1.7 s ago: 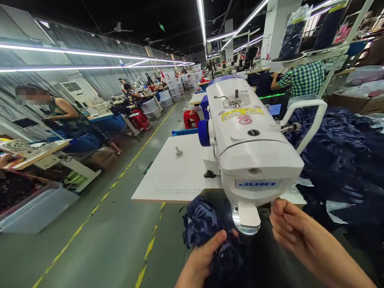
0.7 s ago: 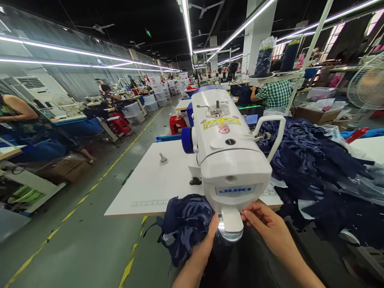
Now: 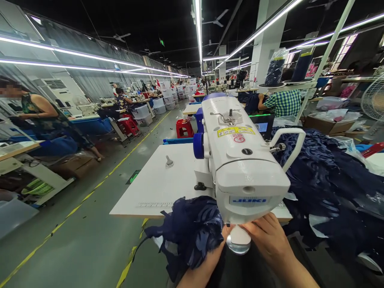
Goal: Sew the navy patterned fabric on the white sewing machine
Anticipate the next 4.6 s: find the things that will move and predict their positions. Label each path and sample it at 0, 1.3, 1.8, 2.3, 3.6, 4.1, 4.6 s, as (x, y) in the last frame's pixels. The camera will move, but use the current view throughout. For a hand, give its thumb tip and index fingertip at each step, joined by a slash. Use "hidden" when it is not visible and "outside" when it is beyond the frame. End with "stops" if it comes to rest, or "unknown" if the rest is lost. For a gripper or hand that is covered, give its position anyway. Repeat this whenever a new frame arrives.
navy patterned fabric garment: (195, 234) (200, 250) (199, 258) (204, 269) (176, 267) (212, 262) outside
right hand: (250, 227)/(238, 224) (239, 250)/(229, 242) (253, 262)/(239, 244) (262, 251)/outside outside (242, 287)/(237, 285) unknown

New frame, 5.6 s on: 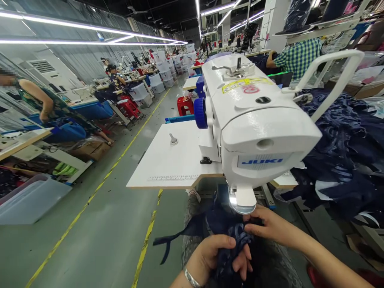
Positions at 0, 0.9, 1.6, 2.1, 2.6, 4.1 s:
navy patterned fabric garment: (227, 236) (206, 221) (223, 203) stops
left hand: (233, 241)/(251, 261) (224, 217)/(223, 230) (229, 186)/(229, 185) stops
right hand: (245, 228)/(243, 225) (250, 220)/(255, 221) (254, 185)/(255, 184) stops

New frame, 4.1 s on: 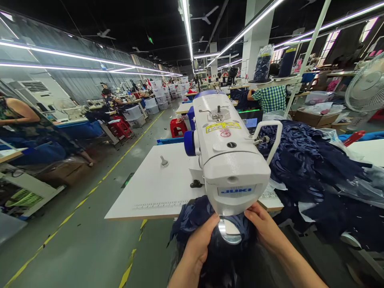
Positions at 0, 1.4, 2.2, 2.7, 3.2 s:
navy patterned fabric garment: (213, 234) (208, 244) (213, 249) (204, 264) (212, 262)
left hand: (220, 212)/(219, 210) (207, 230)/(209, 227) (212, 240)/(212, 239) (208, 247)/(221, 253) outside
right hand: (244, 211)/(244, 210) (241, 211)/(239, 209) (264, 233)/(268, 236) unknown

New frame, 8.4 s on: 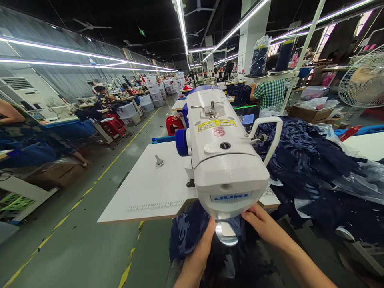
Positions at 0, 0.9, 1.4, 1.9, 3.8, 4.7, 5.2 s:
navy patterned fabric garment: (207, 240) (207, 240) (206, 242) (207, 225) (202, 247) (234, 264) (223, 256)
left hand: (216, 213)/(210, 203) (215, 210)/(212, 202) (218, 212)/(212, 202) (209, 193)/(215, 192) (217, 240)/(216, 256) (218, 269)/(215, 272) (206, 237)/(200, 258)
right hand: (243, 213)/(240, 211) (242, 213)/(239, 210) (241, 213)/(239, 211) (238, 212)/(237, 208) (278, 255)/(271, 251) (275, 233)/(275, 240) (262, 241)/(260, 239)

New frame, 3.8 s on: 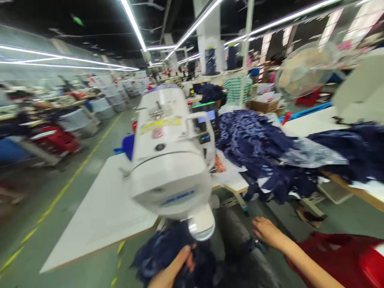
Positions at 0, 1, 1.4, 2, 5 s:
navy patterned fabric garment: (177, 256) (209, 259) (197, 257) (199, 281) (183, 247)
left hand: (191, 243)/(193, 259) (196, 271)/(194, 276) (178, 245)/(173, 270) (176, 271)/(183, 262) (190, 214)/(192, 206)
right hand: (250, 233)/(245, 231) (239, 216)/(241, 222) (230, 228)/(231, 226) (224, 252)/(215, 243) (210, 201)/(210, 202)

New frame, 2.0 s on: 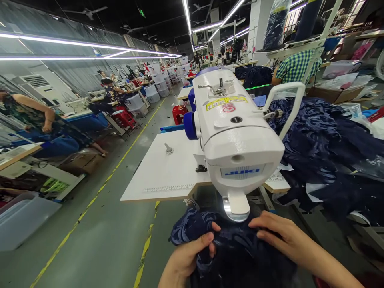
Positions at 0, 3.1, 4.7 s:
navy patterned fabric garment: (231, 248) (217, 217) (218, 217)
left hand: (212, 232)/(216, 228) (224, 193)/(225, 188) unknown
right hand: (259, 236)/(249, 226) (252, 187)/(249, 188) (249, 190)/(246, 191)

